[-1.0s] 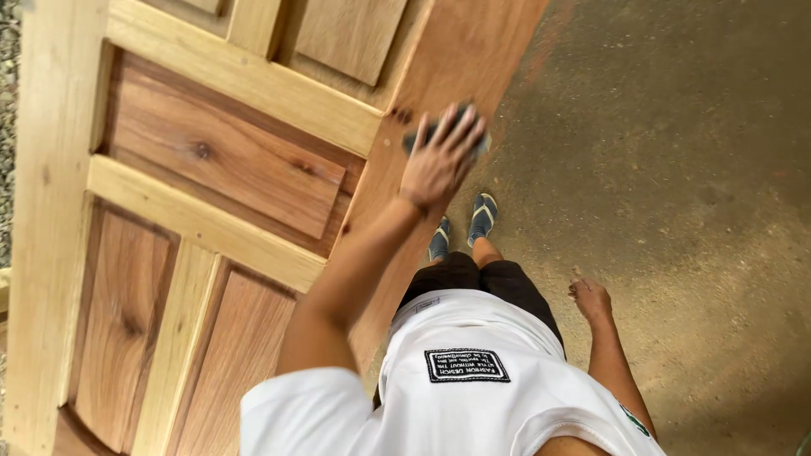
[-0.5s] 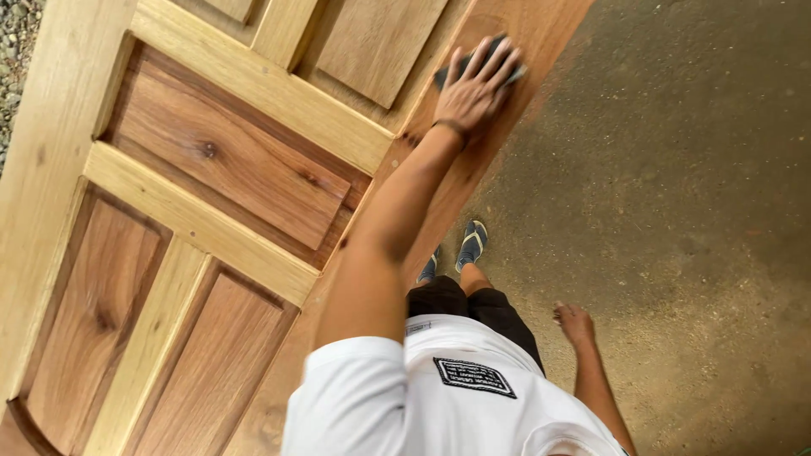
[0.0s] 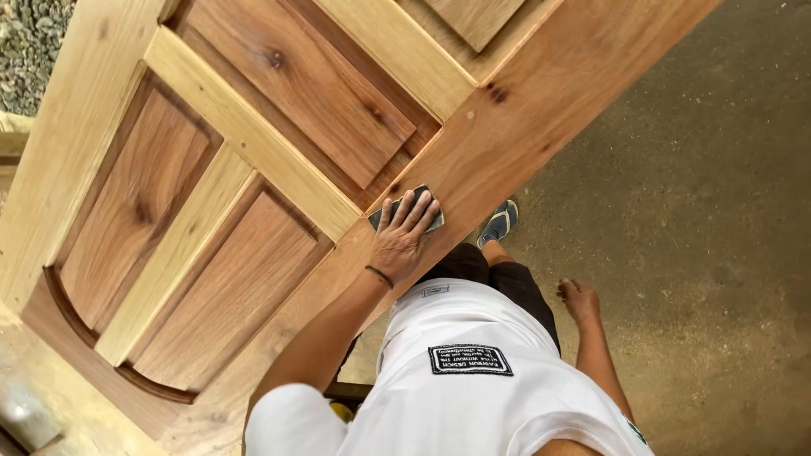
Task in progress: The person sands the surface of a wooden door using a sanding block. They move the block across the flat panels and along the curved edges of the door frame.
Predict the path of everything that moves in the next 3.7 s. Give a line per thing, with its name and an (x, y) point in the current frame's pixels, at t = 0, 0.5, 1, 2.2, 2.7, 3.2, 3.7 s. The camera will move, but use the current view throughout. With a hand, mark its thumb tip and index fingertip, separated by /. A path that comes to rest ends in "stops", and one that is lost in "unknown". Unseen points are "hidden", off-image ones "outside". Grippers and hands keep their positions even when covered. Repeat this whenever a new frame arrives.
dark gray sanding block: (407, 213) (464, 145) (540, 56) (358, 229) (325, 238) (315, 236) (306, 232)
left hand: (432, 233)/(438, 204) (489, 167)/(501, 135) (565, 83)/(582, 45) (393, 238)/(380, 214) (355, 236)/(339, 215) (337, 235)/(324, 214) (325, 227)/(305, 209)
right hand: (562, 280)/(561, 282) (580, 286)/(581, 289) (584, 295)/(580, 298) (541, 274)/(542, 276) (528, 263)/(532, 264) (540, 267)/(542, 271) (547, 257)/(549, 261)

